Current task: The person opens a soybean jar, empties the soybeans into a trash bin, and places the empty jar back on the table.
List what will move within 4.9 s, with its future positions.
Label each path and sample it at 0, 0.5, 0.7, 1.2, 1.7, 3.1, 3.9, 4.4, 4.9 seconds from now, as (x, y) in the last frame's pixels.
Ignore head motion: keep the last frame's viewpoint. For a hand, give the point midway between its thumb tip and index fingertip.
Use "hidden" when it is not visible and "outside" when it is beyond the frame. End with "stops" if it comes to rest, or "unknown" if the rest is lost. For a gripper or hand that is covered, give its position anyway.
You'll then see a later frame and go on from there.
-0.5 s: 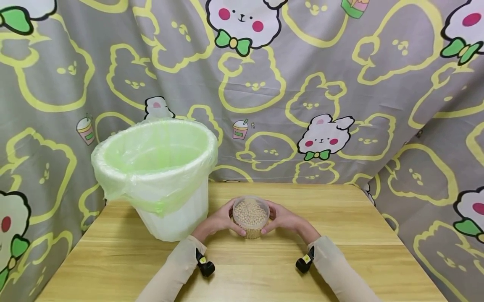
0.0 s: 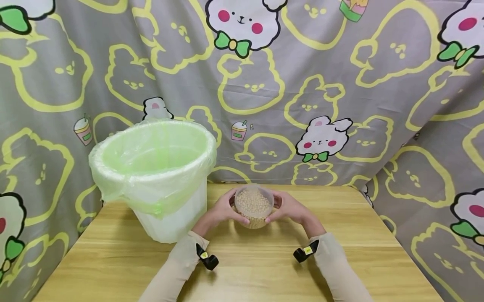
clear plastic jar: (253, 207) (255, 183) (255, 179) (256, 175) (255, 176) (257, 181) (257, 177) (257, 173) (272, 169)
clear round lid: (253, 201) (255, 177) (255, 173) (257, 169) (256, 169) (258, 171) (258, 167) (256, 161) (245, 158)
soybeans: (253, 207) (254, 184) (253, 179) (255, 175) (254, 175) (256, 182) (256, 178) (257, 175) (272, 169)
left hand: (249, 205) (253, 181) (253, 175) (254, 172) (253, 167) (250, 168) (251, 166) (248, 160) (239, 157)
right hand: (262, 207) (265, 185) (264, 180) (259, 176) (258, 177) (258, 180) (259, 177) (260, 173) (276, 168)

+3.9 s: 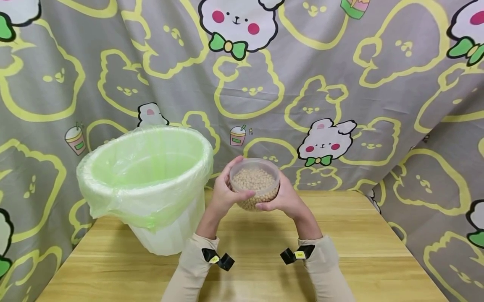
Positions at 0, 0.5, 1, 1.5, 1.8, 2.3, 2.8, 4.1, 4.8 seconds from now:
clear plastic jar: (255, 185) (255, 181) (272, 176) (288, 169) (288, 169) (284, 170) stops
clear round lid: (255, 176) (252, 170) (241, 166) (239, 172) (246, 185) (247, 201) (247, 208) (246, 213) (246, 213)
soybeans: (254, 186) (255, 183) (272, 176) (288, 169) (288, 170) (283, 171) (281, 172) (280, 172) (284, 171)
left hand: (249, 174) (246, 168) (236, 164) (234, 172) (242, 184) (246, 199) (246, 206) (244, 193) (223, 162)
right hand: (258, 185) (259, 180) (276, 174) (292, 169) (293, 169) (288, 171) (286, 171) (285, 172) (289, 171)

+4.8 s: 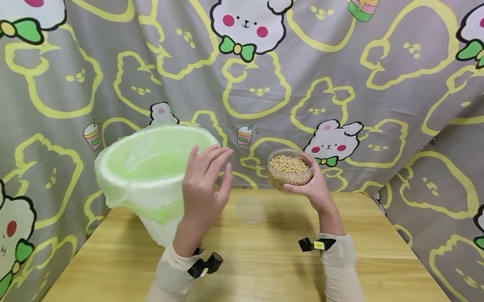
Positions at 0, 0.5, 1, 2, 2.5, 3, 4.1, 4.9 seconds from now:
clear plastic jar: (290, 170) (282, 159) (258, 140) (229, 125) (228, 126) (224, 125) (223, 125) (219, 123)
soybeans: (290, 170) (282, 159) (258, 141) (228, 128) (225, 130) (222, 129) (219, 133) (217, 133)
left hand: (230, 159) (205, 162) (202, 167) (201, 168) (203, 168) (203, 169) (202, 164) (203, 162)
right hand: (295, 170) (287, 158) (263, 136) (231, 123) (231, 124) (228, 122) (226, 123) (221, 121)

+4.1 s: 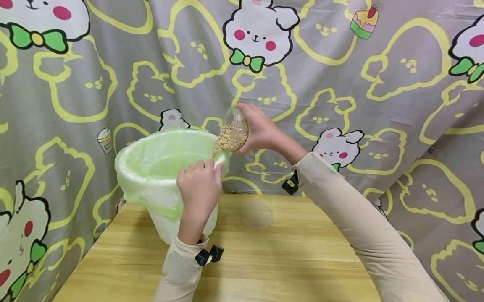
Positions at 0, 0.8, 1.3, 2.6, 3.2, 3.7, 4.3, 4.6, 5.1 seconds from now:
clear plastic jar: (234, 130) (231, 129) (228, 128) (222, 130) (216, 132) (212, 133) (212, 135) (210, 131) (212, 126)
soybeans: (231, 138) (228, 138) (226, 137) (223, 140) (219, 144) (219, 147) hidden hidden hidden
right hand: (237, 129) (233, 127) (231, 126) (223, 124) (219, 119) (216, 122) (214, 123) (214, 118) (214, 115)

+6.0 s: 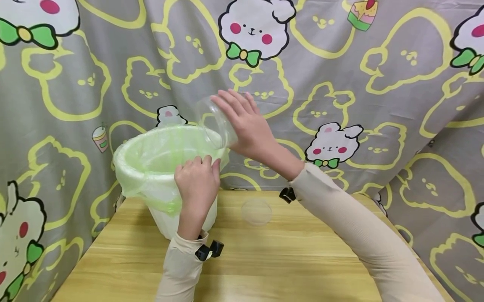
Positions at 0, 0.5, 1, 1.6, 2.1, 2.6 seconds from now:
clear plastic jar: (216, 122) (268, 131) (292, 166) (290, 193) (286, 202) (285, 205)
right hand: (222, 118) (274, 134) (296, 166) (295, 192) (291, 200) (291, 206)

